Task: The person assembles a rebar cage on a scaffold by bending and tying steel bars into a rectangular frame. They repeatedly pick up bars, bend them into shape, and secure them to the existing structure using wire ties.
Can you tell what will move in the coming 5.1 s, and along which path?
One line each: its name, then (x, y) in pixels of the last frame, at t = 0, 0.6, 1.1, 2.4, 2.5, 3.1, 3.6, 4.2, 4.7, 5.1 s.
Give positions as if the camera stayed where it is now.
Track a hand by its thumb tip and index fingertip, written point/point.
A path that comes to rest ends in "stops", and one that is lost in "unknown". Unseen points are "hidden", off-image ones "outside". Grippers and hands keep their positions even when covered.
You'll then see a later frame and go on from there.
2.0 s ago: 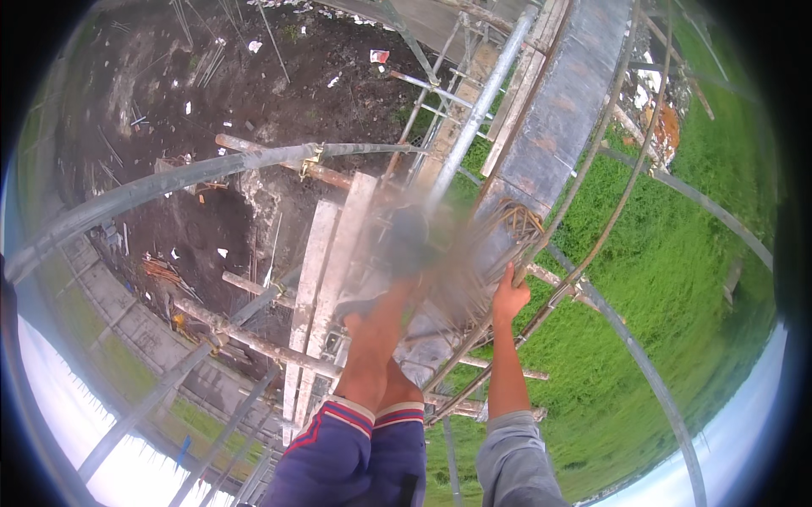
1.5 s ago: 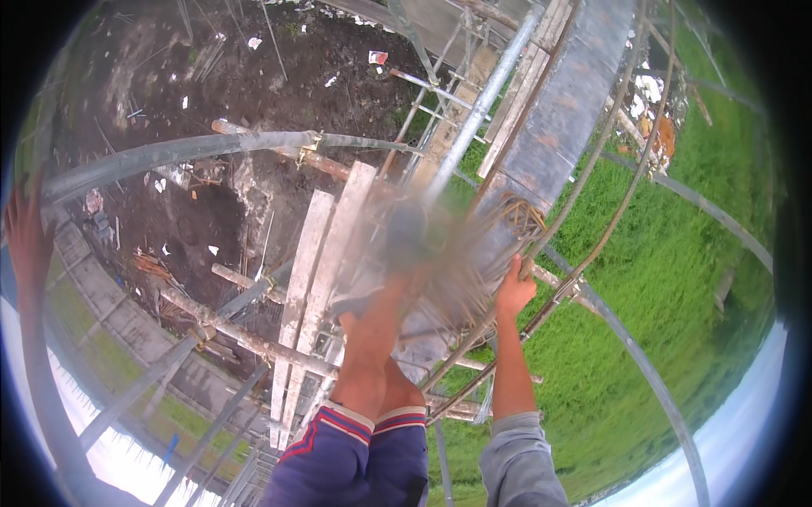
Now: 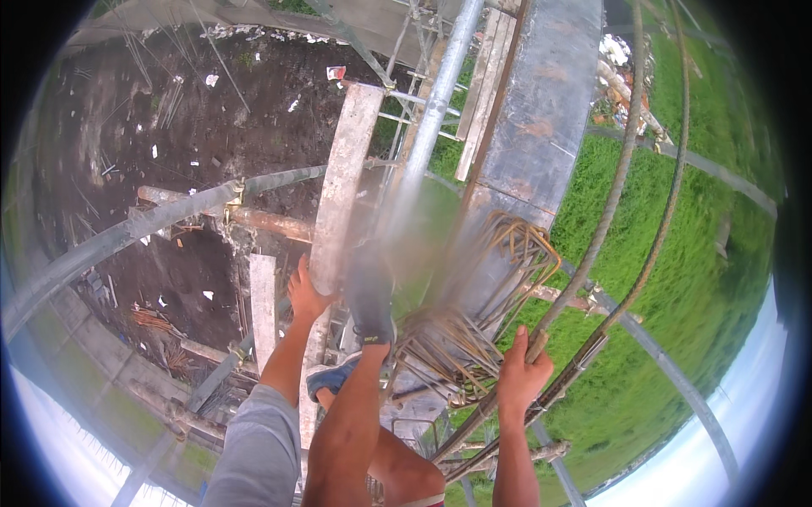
long wooden plank: (332, 222) (348, 137) (351, 186) (351, 186) (351, 186) (351, 186) (351, 186) (351, 186) (372, 161) (377, 162)
long wooden plank: (264, 317) (264, 317) (264, 317) (286, 258) (290, 250) (300, 231) (304, 150) (336, 154) stops
left hand: (337, 294)/(303, 255) (353, 184)/(321, 149) (295, 240)/(266, 211) (307, 185)/(278, 149) (315, 170)/(288, 136) (306, 326)/(273, 291) (319, 176)/(285, 130) (373, 200)/(368, 167) (367, 206)/(366, 189) (365, 206)/(362, 190)

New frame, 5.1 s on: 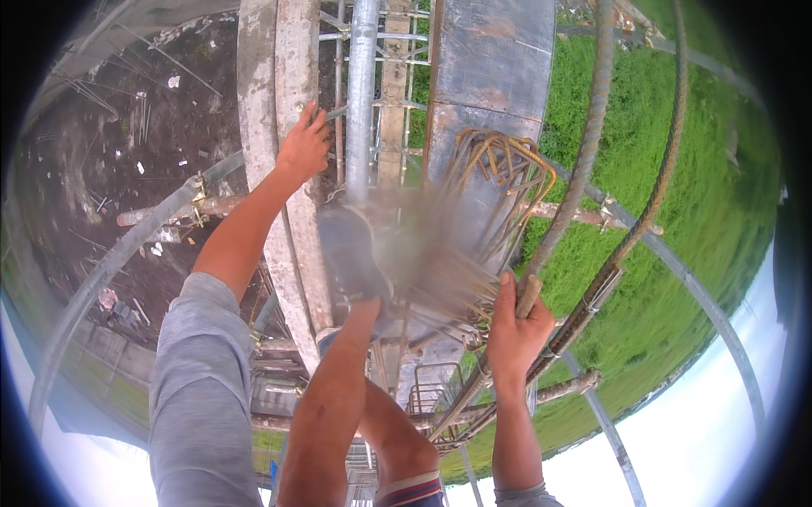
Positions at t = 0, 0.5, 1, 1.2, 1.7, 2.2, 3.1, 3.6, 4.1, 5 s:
long wooden plank: (297, 114) (295, 116) (269, 137) stops
left hand: (325, 158)/(319, 142) (323, 159)/(317, 140) (278, 147)/(235, 116) (300, 170)/(229, 148) (303, 173)/(242, 142) (247, 229)/(225, 177) (84, 285)/(78, 278) (81, 282)/(77, 272) (79, 303)/(80, 298) (86, 327)/(74, 309)
right hand: (504, 279)/(499, 302) (505, 276)/(501, 300) (503, 272)/(498, 295) (504, 270)/(503, 300) (502, 268)/(500, 298) (509, 267)/(505, 295) (518, 228)/(523, 258) (540, 211)/(540, 249) (517, 240)/(523, 256) (494, 261)/(497, 272)

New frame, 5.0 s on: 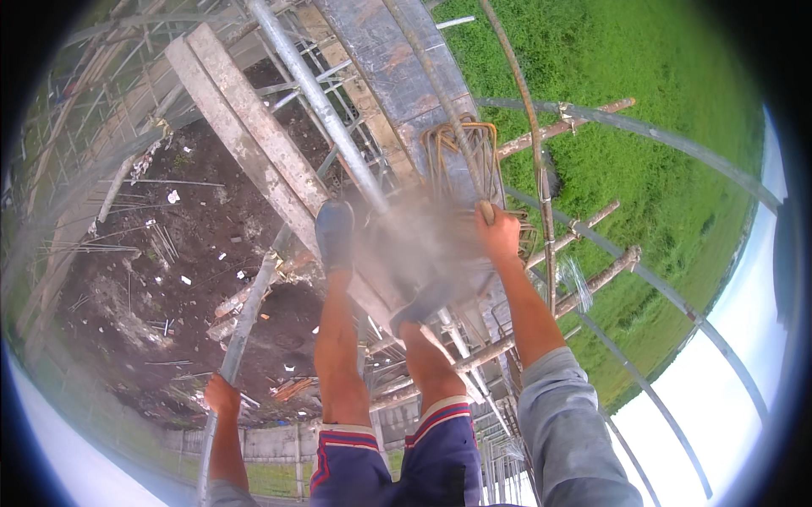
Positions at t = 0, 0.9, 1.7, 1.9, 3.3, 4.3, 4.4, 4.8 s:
left hand: (232, 390)/(217, 383) (482, 227)/(501, 199) (497, 238)/(492, 231) (498, 242)/(494, 236) (492, 259)/(516, 247) (448, 355)/(489, 333) (448, 352)/(487, 331) (454, 357)/(485, 336)
right hand: (477, 207)/(484, 211) (480, 265)/(498, 265) (486, 271)/(493, 274) (486, 271)/(492, 276) (486, 264)/(489, 248) (487, 264)/(490, 254) (487, 264)/(490, 252) (489, 280)/(503, 255)

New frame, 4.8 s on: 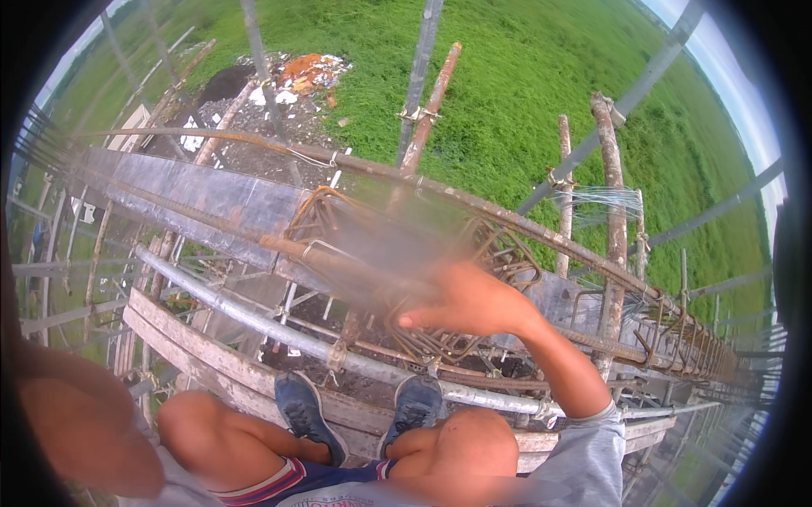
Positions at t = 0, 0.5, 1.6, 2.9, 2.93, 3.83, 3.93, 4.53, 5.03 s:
small bundle of rebar stirrups: (332, 226) (332, 226) (332, 226) (332, 226) (332, 226) (340, 228) (333, 231) (351, 244) (262, 224)
large bundle of rebar stirrups: (469, 285) (469, 285) (473, 284) (473, 287) (474, 287) (489, 284) (485, 283) (488, 275) (503, 282)
left hand: (276, 479)/(306, 411) (248, 467)/(272, 407) (280, 266)/(277, 266) (441, 309)/(425, 260) (446, 310)/(426, 262) (335, 291)/(325, 277) (300, 295)/(297, 275) (338, 277)/(339, 266) (242, 254)/(243, 242)
right hand: (406, 321)/(417, 276) (580, 295)/(577, 210) (439, 316)/(443, 309) (427, 358)/(431, 317) (433, 359)/(435, 320) (492, 291)/(527, 291) (486, 291)/(529, 285) (453, 314)/(465, 316) (465, 280)/(463, 283)

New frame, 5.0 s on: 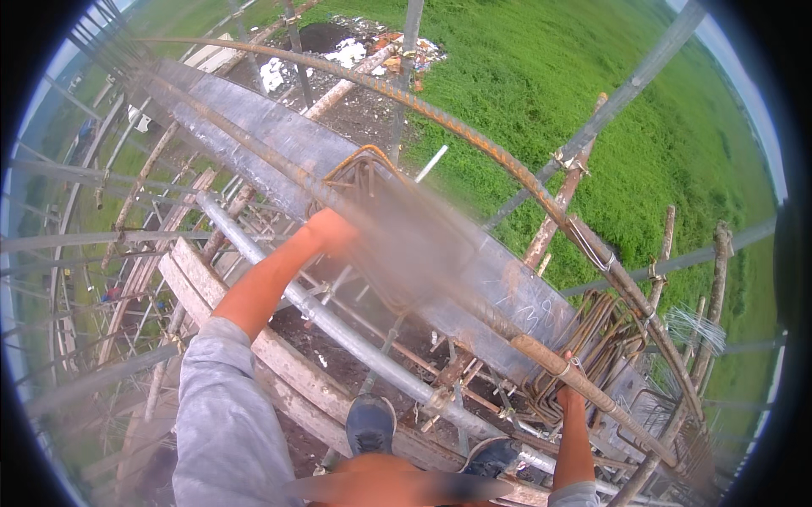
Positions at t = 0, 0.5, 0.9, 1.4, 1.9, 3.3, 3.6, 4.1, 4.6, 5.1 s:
small bundle of rebar stirrups: (381, 222) (310, 164) (303, 160) stops
large bundle of rebar stirrups: (590, 359) (588, 355) (594, 358) (532, 312) (410, 228) (405, 229) (409, 233) (396, 235) (393, 244) (393, 244)
single rectangular rebar stirrup: hidden hidden hidden hidden hidden hidden (443, 248) (446, 238) (404, 330) (316, 400)
left hand: (346, 249)/(350, 235) (276, 183)/(279, 181) (470, 324)/(472, 293) (484, 355)/(473, 332) (335, 246)/(331, 229) (350, 245)/(342, 233) (350, 236)/(344, 229) (345, 229)/(342, 219) (382, 373)/(350, 337) (252, 434)/(273, 432)
right hand: (569, 353)/(563, 352) (567, 357)/(560, 354) (560, 352)/(554, 353) (481, 318)/(490, 312) (332, 215)/(356, 214) (458, 244)/(481, 231) (476, 232)/(477, 234) (524, 223)/(496, 231) (442, 294)/(426, 313) (377, 313)/(386, 315)

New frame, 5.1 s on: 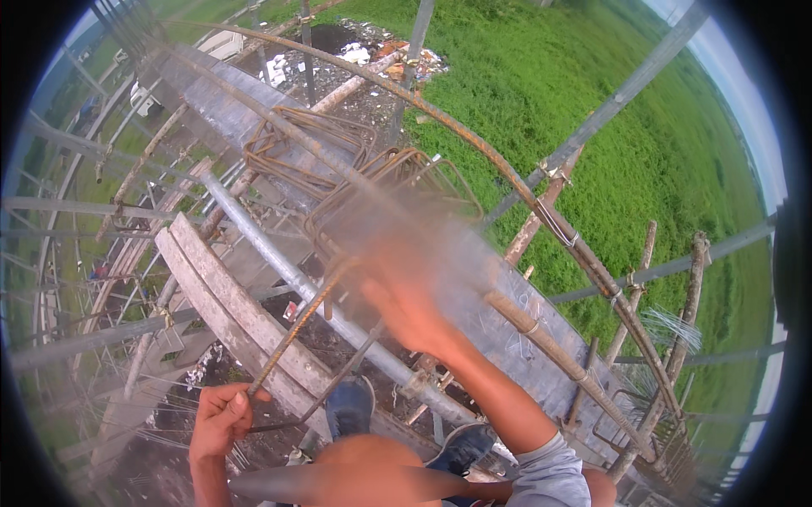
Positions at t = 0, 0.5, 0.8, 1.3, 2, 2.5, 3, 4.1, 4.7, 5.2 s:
single rectangular rebar stirrup: (304, 355) (341, 345) (366, 347) (346, 339) (356, 348) (343, 355) (334, 355) (328, 335) (324, 325) (329, 318)
left hand: (238, 388)/(257, 391) (236, 344)/(250, 344) (239, 360)/(252, 360) (239, 363)/(251, 363) (331, 317)/(339, 337) (294, 344)/(307, 337) (220, 355)/(241, 364) (236, 332)/(245, 331) (224, 335)/(233, 327) (237, 321)/(247, 314)
right hand: (368, 272)/(375, 280) (429, 304)/(437, 280) (451, 264)/(466, 215) (416, 309)/(414, 267) (382, 309)/(368, 282) (414, 298)/(413, 282) (407, 307)/(410, 289) (404, 276)/(409, 283) (418, 261)/(419, 294) (431, 264)/(429, 295)

